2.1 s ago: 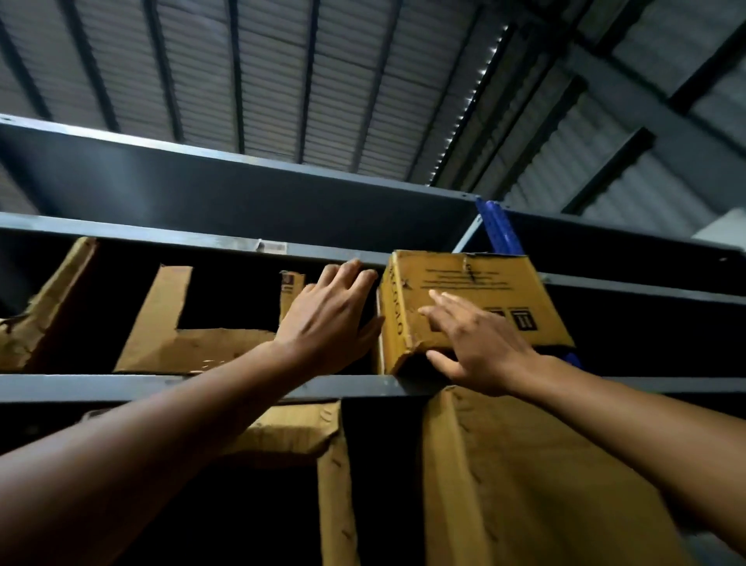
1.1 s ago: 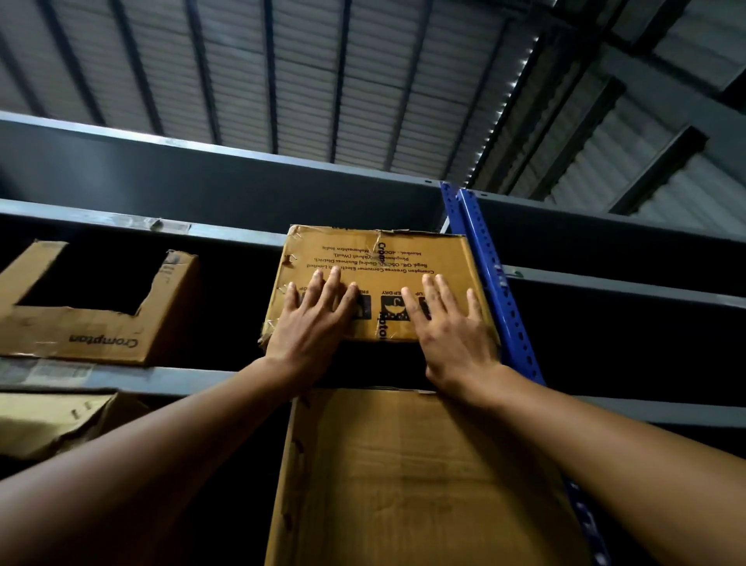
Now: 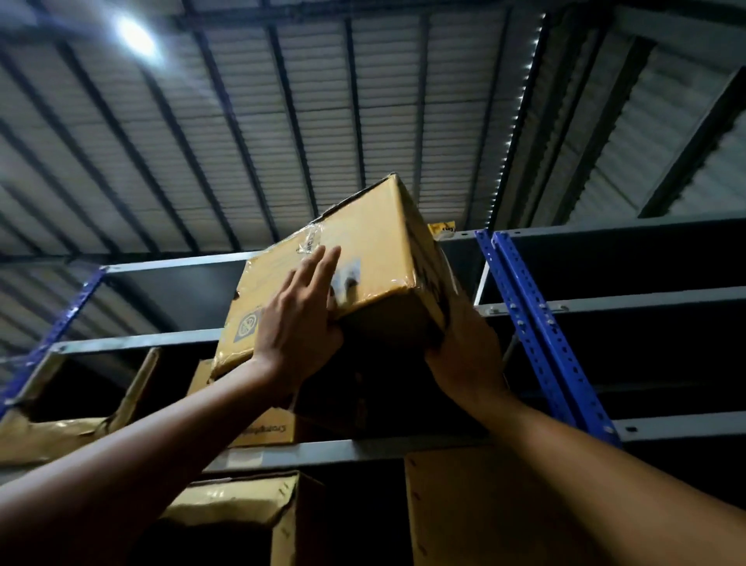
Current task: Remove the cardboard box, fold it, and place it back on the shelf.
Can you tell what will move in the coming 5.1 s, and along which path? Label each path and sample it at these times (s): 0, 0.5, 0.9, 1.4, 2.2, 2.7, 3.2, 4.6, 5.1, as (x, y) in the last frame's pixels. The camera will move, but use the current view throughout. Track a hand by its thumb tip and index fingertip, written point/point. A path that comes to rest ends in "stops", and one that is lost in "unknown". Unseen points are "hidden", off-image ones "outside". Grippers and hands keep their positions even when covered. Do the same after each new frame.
cardboard box with white label and 9W mark: (344, 298) (395, 339) (392, 341) (296, 266) hidden hidden hidden hidden hidden
left hand: (330, 328)/(336, 251) (290, 322)/(285, 285) (316, 336)/(327, 307) (108, 186)/(151, 132) unknown
right hand: (421, 315)/(434, 279) (389, 352)/(404, 295) (417, 346)/(399, 321) (327, 196)/(304, 193) unknown

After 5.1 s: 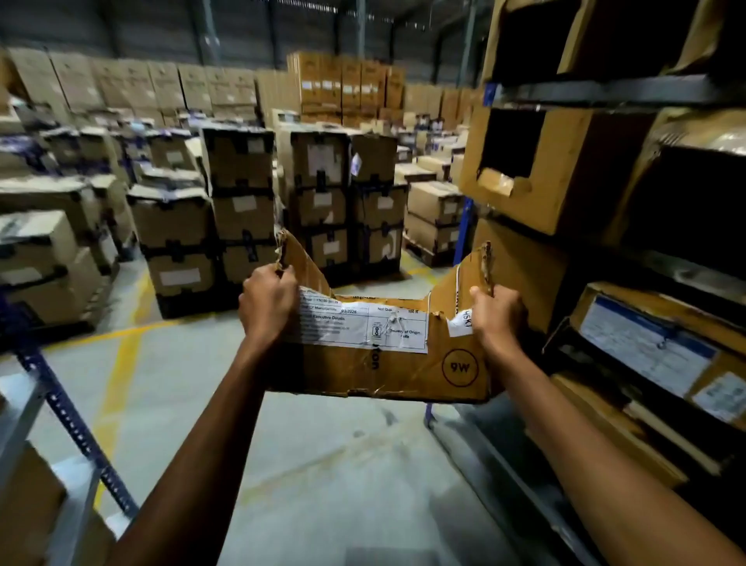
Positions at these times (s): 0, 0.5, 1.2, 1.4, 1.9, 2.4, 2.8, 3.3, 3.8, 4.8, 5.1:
cardboard box with white label and 9W mark: (379, 338) (379, 150) outside outside outside hidden hidden hidden hidden hidden hidden
left hand: (286, 264)/(287, 279) outside/(249, 45) outside unknown
right hand: (477, 289)/(470, 296) (538, 36)/(523, 66) unknown

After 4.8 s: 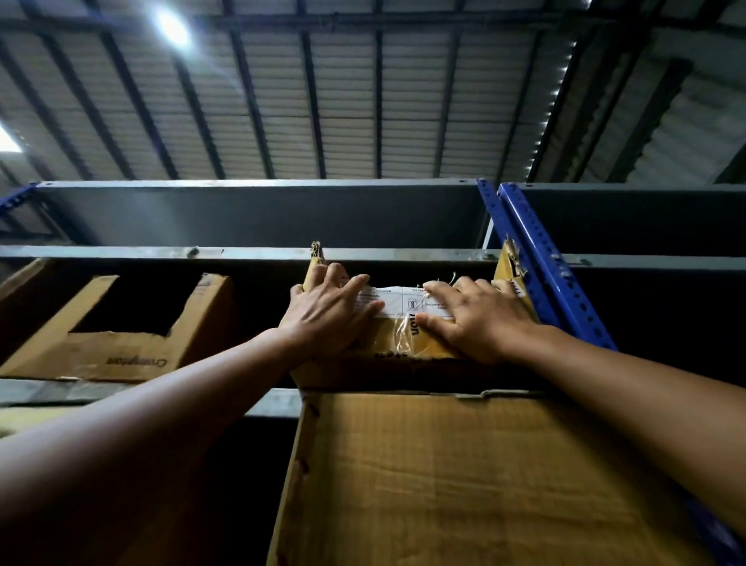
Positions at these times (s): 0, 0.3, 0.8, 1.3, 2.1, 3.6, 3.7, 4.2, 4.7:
cardboard box with white label and 9W mark: (408, 324) (418, 338) (430, 338) (436, 345) (409, 330) stops
plain cardboard box with U-shaped cutout: (478, 484) (478, 484) (478, 484) (478, 484) (478, 484) outside (537, 522) hidden hidden
left hand: (381, 300)/(366, 274) (390, 338)/(373, 319) (395, 338)/(377, 320) (393, 343)/(386, 314) outside/(456, 477) unknown
right hand: (416, 311)/(426, 281) (425, 362)/(428, 317) (447, 370)/(437, 322) (452, 374)/(447, 318) outside/(539, 444) unknown

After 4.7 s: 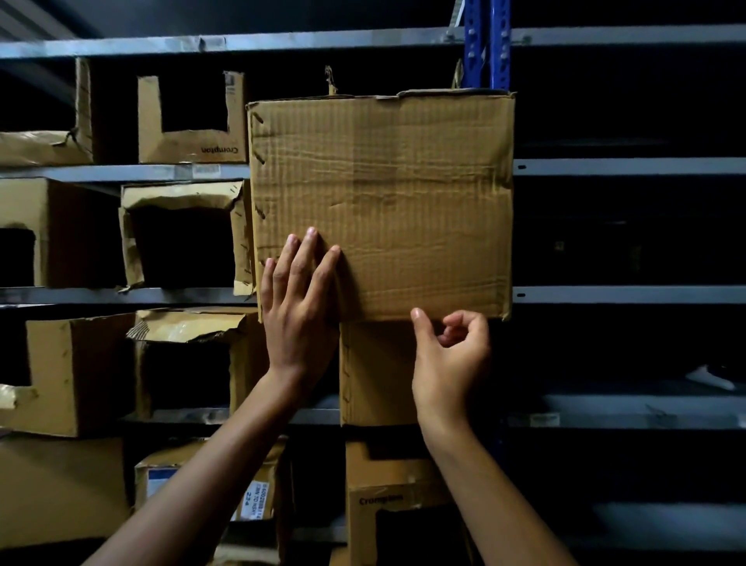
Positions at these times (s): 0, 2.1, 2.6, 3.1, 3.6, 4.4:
plain cardboard box with U-shaped cutout: (382, 208) hidden hidden outside outside outside

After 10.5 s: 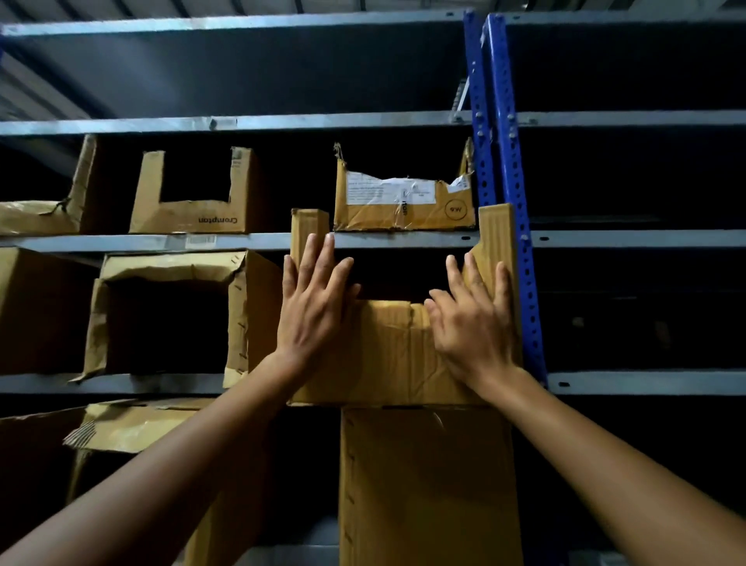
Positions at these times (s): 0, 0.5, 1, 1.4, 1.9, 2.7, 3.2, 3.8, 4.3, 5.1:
stapled cardboard box with large window opening: (177, 317) (177, 317) (177, 317) (177, 317) (177, 317) (177, 317) (202, 314) (180, 304) (102, 289) hidden
left hand: (354, 287)/(348, 261) (381, 316)/(366, 309) (386, 319)/(370, 314) (385, 319)/(370, 313) (385, 319)/(373, 312) (156, 320)/(151, 290) (138, 330)/(103, 291) (65, 323)/(55, 321) outside unknown
right hand: (429, 302)/(437, 302) (419, 313)/(430, 313) (419, 314)/(431, 316) (421, 314)/(431, 312) (423, 317)/(432, 312) (214, 332)/(235, 303) (224, 329)/(264, 291) (234, 324)/(251, 284) (157, 306)/(214, 257) unknown

